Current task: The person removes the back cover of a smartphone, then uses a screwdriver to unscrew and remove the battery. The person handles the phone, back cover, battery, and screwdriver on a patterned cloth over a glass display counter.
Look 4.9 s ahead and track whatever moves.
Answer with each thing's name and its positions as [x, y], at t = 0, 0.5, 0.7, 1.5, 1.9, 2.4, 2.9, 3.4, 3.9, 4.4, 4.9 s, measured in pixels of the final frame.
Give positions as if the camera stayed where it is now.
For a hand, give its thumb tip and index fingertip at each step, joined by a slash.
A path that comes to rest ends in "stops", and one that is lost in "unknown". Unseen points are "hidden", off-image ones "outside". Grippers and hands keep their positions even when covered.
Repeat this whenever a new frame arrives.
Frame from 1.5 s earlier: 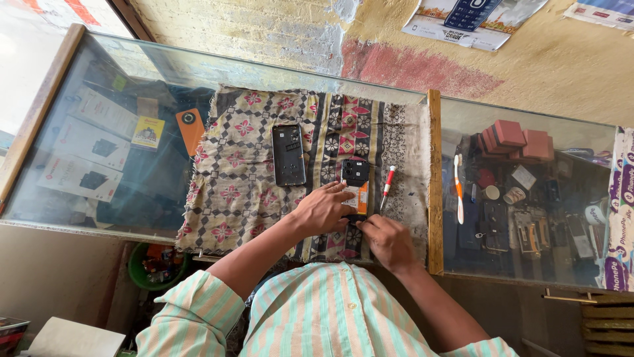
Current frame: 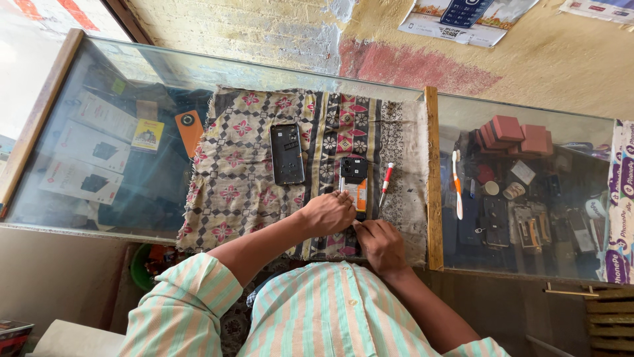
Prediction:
small black plastic phone part: [359, 216] [359, 216] [348, 215] [358, 202] [355, 203] [348, 205] [376, 197] [384, 204] [380, 208] [369, 204] [373, 201]
flat white, yellow and blue pry tool: hidden [352, 223] [354, 224] [392, 207] hidden hidden hidden [397, 209] stops
left hand: [351, 212]/[347, 202] [337, 221]/[351, 203] [336, 222]/[353, 201] [342, 224]/[353, 199] [339, 223]/[341, 205] [352, 211]/[354, 200] [359, 202]/[361, 187] [368, 212]/[370, 200] [366, 210]/[369, 199] [356, 204]/[360, 195] [361, 195]/[361, 183]
right hand: [357, 229]/[358, 225] [355, 229]/[357, 222] [351, 227]/[361, 224] [380, 208]/[393, 205] [363, 207]/[357, 195] [362, 210]/[366, 203] [387, 203]/[391, 194] [399, 210]/[408, 205] [390, 217]/[401, 209] [379, 220]/[387, 211] [375, 220]/[383, 208]

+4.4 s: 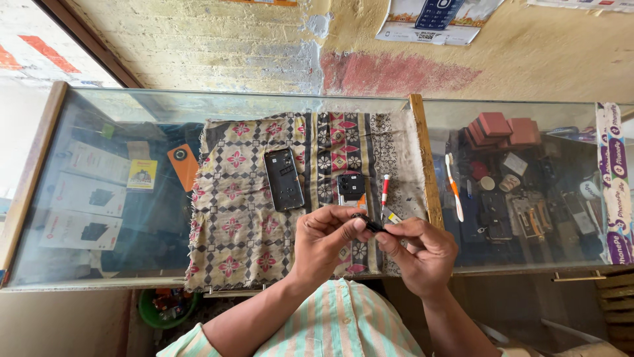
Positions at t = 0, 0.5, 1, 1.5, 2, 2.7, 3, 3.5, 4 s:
white and orange toothbrush: [454, 186] [454, 186] [449, 175] [425, 207] [432, 214] [441, 201] stops
left hand: [358, 225]/[361, 214] [362, 214]/[360, 202] [362, 213]/[370, 208] [367, 207]/[373, 194] [372, 210]/[380, 200] [371, 210]/[379, 201] [370, 207]/[376, 199] stops
right hand: [383, 237]/[389, 228] [378, 237]/[385, 224] [442, 168]/[447, 164] [417, 209]/[402, 204] [414, 217]/[409, 209] [421, 212]/[411, 203] [428, 205]/[413, 195] [430, 209]/[408, 200] [426, 213]/[408, 206]

